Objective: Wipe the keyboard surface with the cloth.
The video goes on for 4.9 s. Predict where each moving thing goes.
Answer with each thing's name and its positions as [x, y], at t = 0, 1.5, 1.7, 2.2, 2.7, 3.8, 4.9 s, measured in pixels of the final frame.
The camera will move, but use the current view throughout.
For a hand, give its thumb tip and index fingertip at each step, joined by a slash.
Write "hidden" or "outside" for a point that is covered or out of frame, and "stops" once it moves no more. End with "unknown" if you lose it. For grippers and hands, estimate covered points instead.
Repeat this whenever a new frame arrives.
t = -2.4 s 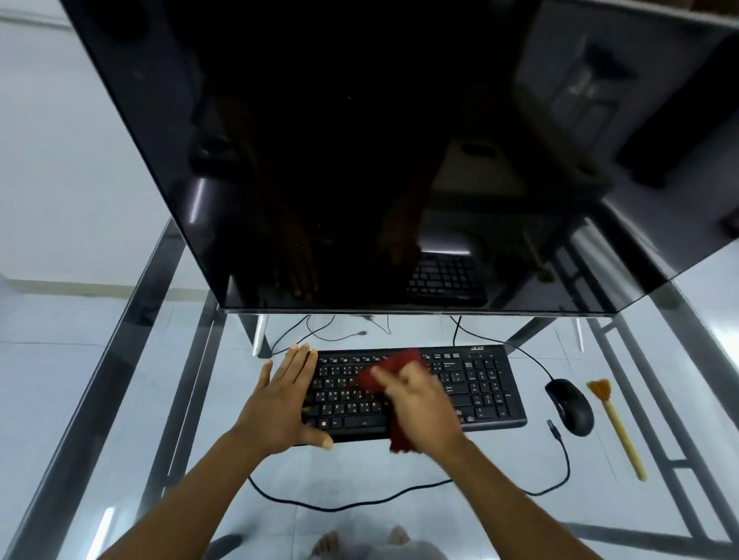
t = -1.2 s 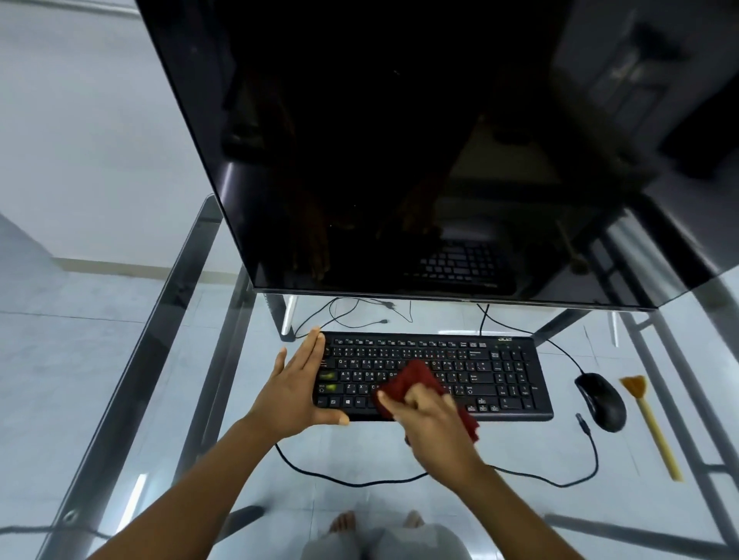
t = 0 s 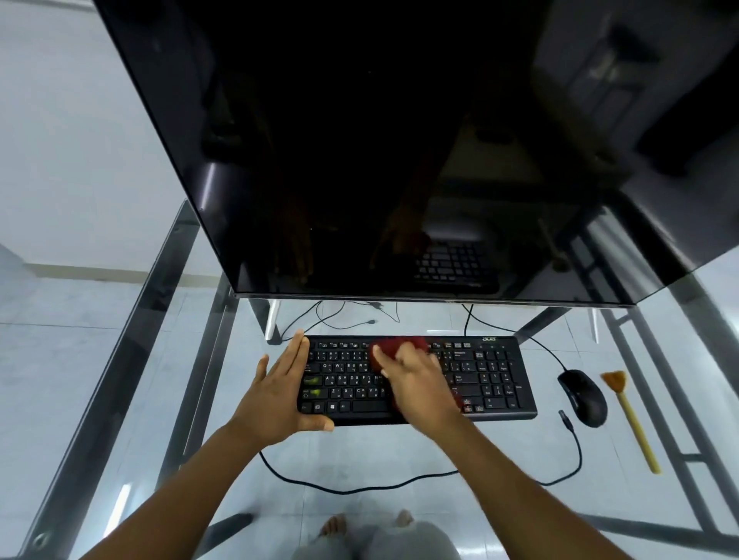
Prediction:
red cloth: [398, 349] [352, 346] [318, 365] [335, 333] [312, 392] [306, 367] [301, 390]
left hand: [338, 425]/[302, 333] [327, 421]/[302, 333] [326, 420]/[296, 332] [326, 418]/[293, 330] [320, 429]/[294, 331] stops
right hand: [390, 374]/[377, 348] [349, 360]/[355, 354] [311, 387]/[306, 366] [319, 349]/[330, 345] [303, 434]/[324, 414] [321, 384]/[291, 367] [287, 427]/[307, 419]

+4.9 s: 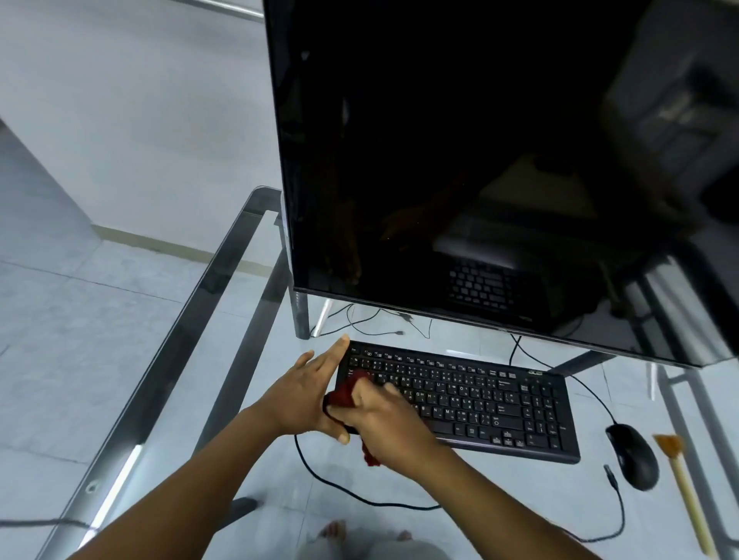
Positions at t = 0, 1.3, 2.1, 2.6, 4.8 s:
red cloth: [348, 394] [406, 377] [347, 393] [367, 349] [452, 433]
left hand: [358, 439]/[347, 333] [357, 442]/[346, 336] [358, 441]/[346, 336] [357, 439]/[346, 335] [444, 406]/[421, 359]
right hand: [330, 429]/[349, 424] [385, 405]/[387, 403] [349, 425]/[337, 417] [367, 367]/[363, 338] [443, 457]/[427, 460]

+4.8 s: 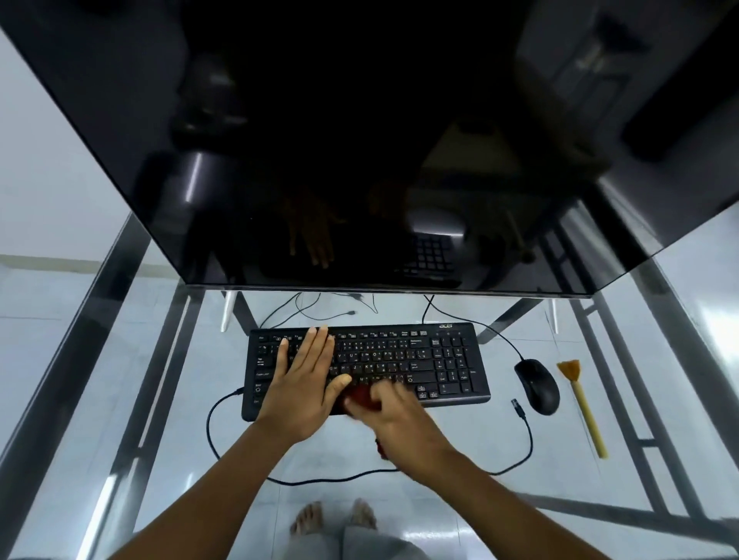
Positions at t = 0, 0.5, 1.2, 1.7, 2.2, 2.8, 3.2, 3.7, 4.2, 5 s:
red cloth: [360, 398] [395, 329] [442, 380] [433, 336] [447, 401] [432, 393] [456, 411] [446, 332] [430, 366] [387, 330]
left hand: [347, 375]/[329, 334] [344, 368]/[324, 334] [396, 374]/[380, 336] [400, 386]/[383, 339] [404, 392]/[383, 340] [409, 401]/[384, 341] [410, 400]/[385, 340] [410, 400]/[383, 339] [406, 403]/[380, 332] [322, 397]/[279, 327]
right hand: [353, 423]/[337, 429] [393, 333]/[395, 315] [425, 339]/[428, 338] [413, 354]/[430, 354] [419, 363]/[437, 363] [419, 413]/[426, 403] [438, 372]/[451, 373] [437, 345]/[437, 342] [416, 383]/[427, 382] [395, 342]/[390, 318]

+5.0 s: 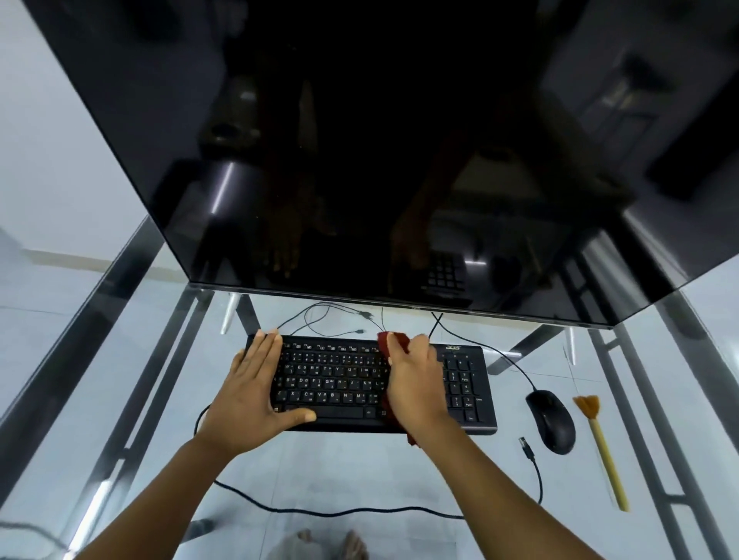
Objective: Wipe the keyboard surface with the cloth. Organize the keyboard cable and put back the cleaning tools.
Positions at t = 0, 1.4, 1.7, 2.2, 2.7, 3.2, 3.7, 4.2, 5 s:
red cloth: [390, 345] [267, 362] [361, 374] [349, 407] [349, 358] [417, 398] [447, 353] [461, 379] [620, 474]
left hand: [315, 411]/[278, 333] [297, 422]/[249, 335] [297, 427]/[248, 334] [297, 427]/[252, 337] [346, 386]/[328, 349] [346, 389]/[328, 346] [404, 387]/[390, 349] [437, 397]/[427, 357] [581, 406]/[580, 362]
right hand: [397, 359]/[395, 333] [279, 381]/[258, 358] [365, 388]/[346, 363] [374, 454]/[333, 406] [332, 372]/[345, 375] [408, 345]/[412, 345] [434, 360]/[446, 369] [461, 366]/[470, 386] [638, 443]/[650, 425]

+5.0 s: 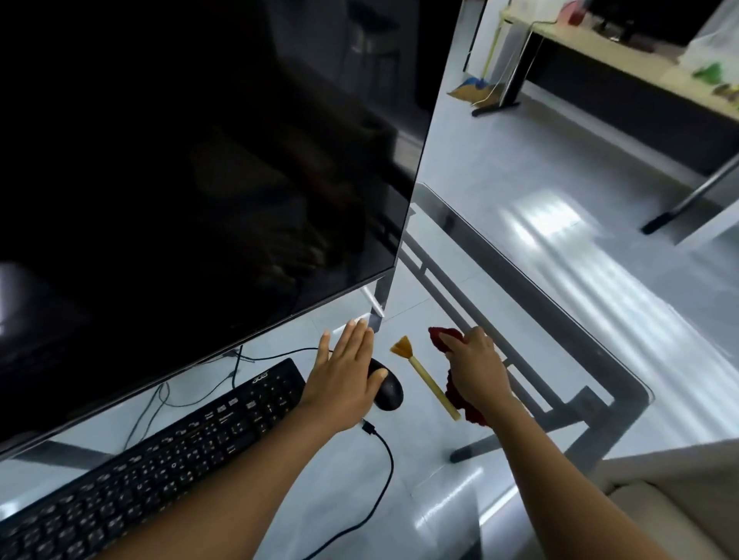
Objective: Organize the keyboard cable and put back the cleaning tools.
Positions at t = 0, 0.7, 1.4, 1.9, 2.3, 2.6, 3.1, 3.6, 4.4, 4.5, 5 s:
black keyboard: [150, 476] [150, 476] [162, 486] [146, 457] [136, 437] [127, 440] stops
black computer mouse: [386, 387] [386, 387] [386, 387] [386, 387] [386, 387] [386, 387] [344, 355] [337, 316] [341, 327] stops
black USB cable: [358, 525] [358, 525] [358, 525] [358, 525] [358, 525] [358, 525] [358, 525] [358, 525] outside outside [229, 485]
left hand: [382, 363]/[369, 322] [224, 423]/[195, 390] outside [74, 558]/outside [68, 522]/outside [55, 517]/outside [148, 471]/[103, 442] [159, 445]/[111, 430] outside outside outside
right hand: [446, 355]/[450, 334] [290, 398]/[288, 364] [290, 403]/[309, 397] [280, 434]/[295, 375] [259, 403]/[282, 354] [265, 397]/[281, 357] [347, 366]/[345, 337] [339, 325]/[344, 299] [116, 466]/[109, 434] [76, 485]/[73, 449] outside

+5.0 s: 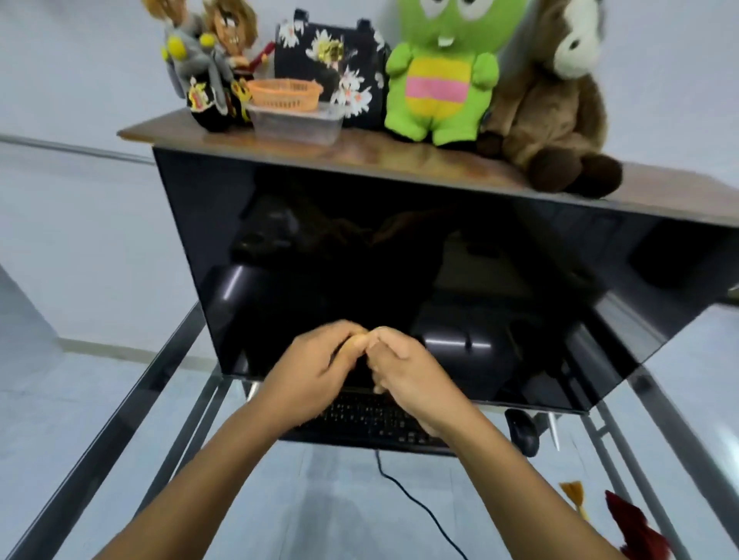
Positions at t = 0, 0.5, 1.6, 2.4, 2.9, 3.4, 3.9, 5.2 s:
black USB cable: [406, 494] [440, 280] [432, 263] [477, 301] [460, 262] [480, 293] [498, 376] [496, 424]
left hand: [364, 337]/[369, 349] [419, 196]/[461, 181] [473, 210]/[454, 262] [509, 239]/[515, 325] [457, 204]/[472, 260] [463, 263]/[471, 296] [484, 360]/[494, 371] [534, 481]/[519, 463]
right hand: [363, 338]/[359, 358] [487, 331]/[472, 352] [490, 247]/[481, 255] [507, 237]/[513, 229] [475, 269]/[461, 256] [521, 254]/[478, 258] [527, 363]/[518, 363] [594, 456]/[589, 445]

